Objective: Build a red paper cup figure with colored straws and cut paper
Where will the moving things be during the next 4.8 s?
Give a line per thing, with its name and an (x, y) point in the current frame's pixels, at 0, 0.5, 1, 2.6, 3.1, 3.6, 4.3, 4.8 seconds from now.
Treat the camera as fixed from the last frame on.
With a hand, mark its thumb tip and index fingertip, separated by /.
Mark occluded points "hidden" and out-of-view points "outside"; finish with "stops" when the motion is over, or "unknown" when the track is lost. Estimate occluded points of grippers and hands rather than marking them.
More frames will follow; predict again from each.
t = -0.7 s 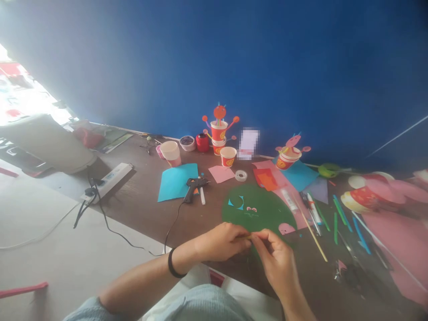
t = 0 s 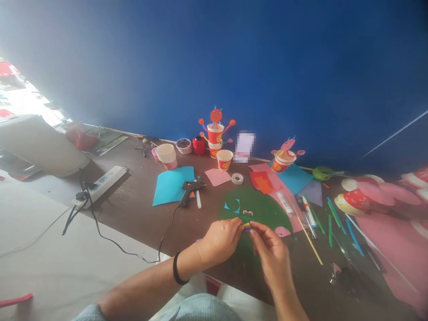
bunch of purple and yellow straws: (231, 232) (241, 227) (235, 230) (232, 236) (234, 227) (233, 231) (230, 233) (224, 229)
red cup figure with pink face: (283, 159) (283, 159) (283, 159) (283, 159) (283, 159) (283, 159) (283, 159) (272, 170)
small blue paper sheet: (295, 178) (295, 178) (295, 178) (295, 178) (291, 173) (288, 168) stops
left hand: (243, 226)/(240, 234) (240, 228)/(238, 237) (254, 234)/(250, 241) (243, 234)/(238, 244) (245, 225)/(241, 233) (245, 228)/(240, 235) (241, 232)/(238, 237) (237, 226)/(234, 234)
right hand: (252, 230)/(251, 224) (247, 227)/(243, 224) (264, 233)/(260, 234) unknown

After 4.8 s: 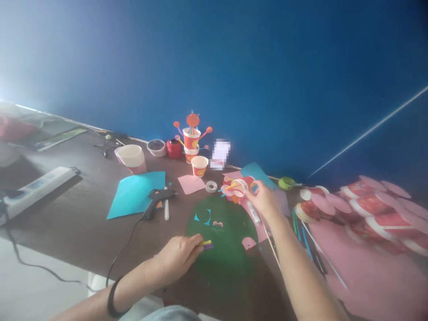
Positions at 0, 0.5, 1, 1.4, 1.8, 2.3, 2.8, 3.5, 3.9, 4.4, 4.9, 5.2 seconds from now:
bunch of purple and yellow straws: (189, 249) (181, 247) (174, 243) (175, 244) (174, 244) (187, 247) (189, 251) (201, 259) (195, 267) (199, 257) (199, 254) (197, 239)
red cup figure with pink face: (241, 187) (243, 164) (238, 163) (240, 165) stops
left hand: (203, 245)/(200, 253) (194, 242)/(190, 253) (185, 239)/(178, 252) (187, 241)/(187, 249) (186, 241)/(184, 253) (198, 245)/(191, 257) (201, 248)/(194, 260) (220, 241)/(216, 255) (221, 242)/(217, 254) (214, 253)/(222, 249) (213, 243)/(218, 249) (212, 225)/(209, 241)
right hand: (250, 190)/(256, 185) (249, 165)/(251, 165) (243, 156)/(245, 155) unknown

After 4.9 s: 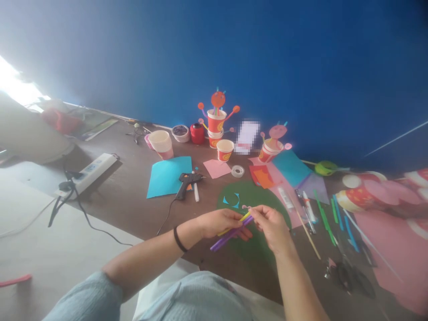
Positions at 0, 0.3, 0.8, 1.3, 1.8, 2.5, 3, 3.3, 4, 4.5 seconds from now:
bunch of purple and yellow straws: (232, 232) (230, 218) (221, 212) (211, 200) (210, 205) (242, 188) (244, 191) (243, 192) (239, 196) (233, 186)
roll of clear tape: (237, 171) (237, 171) (237, 171) (237, 171) (253, 186) (251, 202) (250, 202) (250, 202) (254, 204) (258, 200)
left hand: (248, 223)/(252, 229) (245, 206)/(242, 220) (241, 205)/(236, 210) (216, 193)/(213, 204) (219, 184)/(218, 197) (246, 180)/(244, 191) (248, 183)/(248, 193) (246, 185)/(246, 195) (253, 193)/(250, 199) (237, 178)/(237, 189)
right hand: (250, 209)/(250, 216) (247, 206)/(246, 209) (247, 201)/(246, 208) (236, 179)/(238, 178) (254, 190)/(249, 184) (257, 208)/(250, 209) unknown

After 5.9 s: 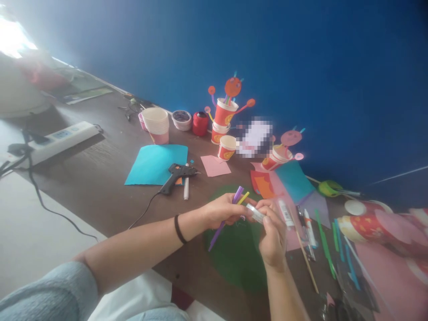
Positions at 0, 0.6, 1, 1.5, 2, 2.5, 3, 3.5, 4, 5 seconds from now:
roll of clear tape: (255, 213) (258, 220) (261, 221) (260, 212) (254, 210) (253, 207) (256, 207) (251, 206) (252, 204) (250, 201)
left hand: (254, 213)/(258, 207) (257, 220)/(256, 219) (255, 226)/(255, 228) (256, 211)/(251, 222) (252, 200)/(242, 213) (250, 208)/(245, 216) (255, 215)/(249, 217) (251, 199)/(240, 209) (253, 212)/(244, 211) (250, 205)/(241, 209)
right hand: (264, 216)/(255, 224) (266, 215)/(260, 229) (269, 212)/(258, 218) (279, 204)/(256, 210) (258, 203)/(252, 206) (260, 204)/(256, 202) (260, 203)/(254, 205) (257, 202)/(249, 208) (255, 202)/(249, 212) (254, 201)/(247, 209)

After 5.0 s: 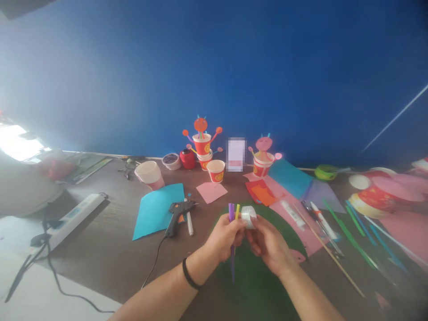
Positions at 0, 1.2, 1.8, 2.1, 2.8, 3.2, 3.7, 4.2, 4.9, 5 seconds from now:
bunch of purple and yellow straws: (233, 239) (234, 240) (231, 235) (236, 234) (246, 235) (241, 235) (237, 234) stops
roll of clear tape: (248, 217) (250, 215) (260, 224) (262, 223) (268, 219) (262, 221) (259, 223) stops
left hand: (248, 221)/(242, 227) (242, 210)/(241, 224) (256, 227)/(255, 223) (259, 227)/(259, 223) (263, 221)/(264, 218) (255, 223)/(261, 215) (255, 228)/(255, 220) (251, 225)/(253, 217) (255, 224)/(251, 222) (254, 224)/(252, 221)
right hand: (251, 216)/(249, 225) (254, 218)/(254, 203) (264, 221)/(258, 222) (267, 218)/(262, 221) (273, 214)/(269, 223) (275, 215)/(263, 218) (263, 222)/(261, 216) (264, 221)/(261, 211) (262, 227)/(255, 212) (260, 228)/(254, 213)

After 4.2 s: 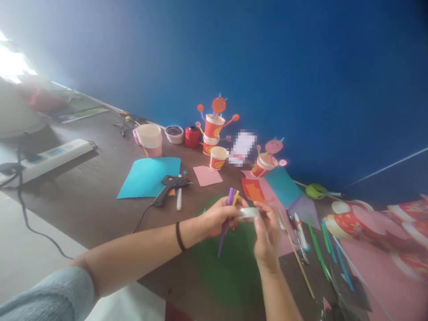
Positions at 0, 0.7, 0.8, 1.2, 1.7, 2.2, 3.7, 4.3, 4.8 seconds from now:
roll of clear tape: (248, 214) (251, 215) (250, 215) (248, 216) (250, 214) (245, 215) (244, 218) (244, 218) (239, 215)
left hand: (243, 215)/(246, 209) (248, 215)/(243, 212) (247, 215)/(244, 212) (243, 214)/(243, 209) (244, 214)/(243, 208) (243, 211)/(241, 209) (248, 208)/(245, 212) (247, 208)/(245, 211) (244, 201)/(241, 209)
right hand: (256, 215)/(255, 205) (252, 220)/(250, 205) (250, 220)/(249, 205) (246, 220)/(256, 199) (255, 215)/(252, 204) (243, 219)/(242, 206) (245, 217)/(254, 223) (245, 218)/(255, 226) (252, 216)/(248, 211)

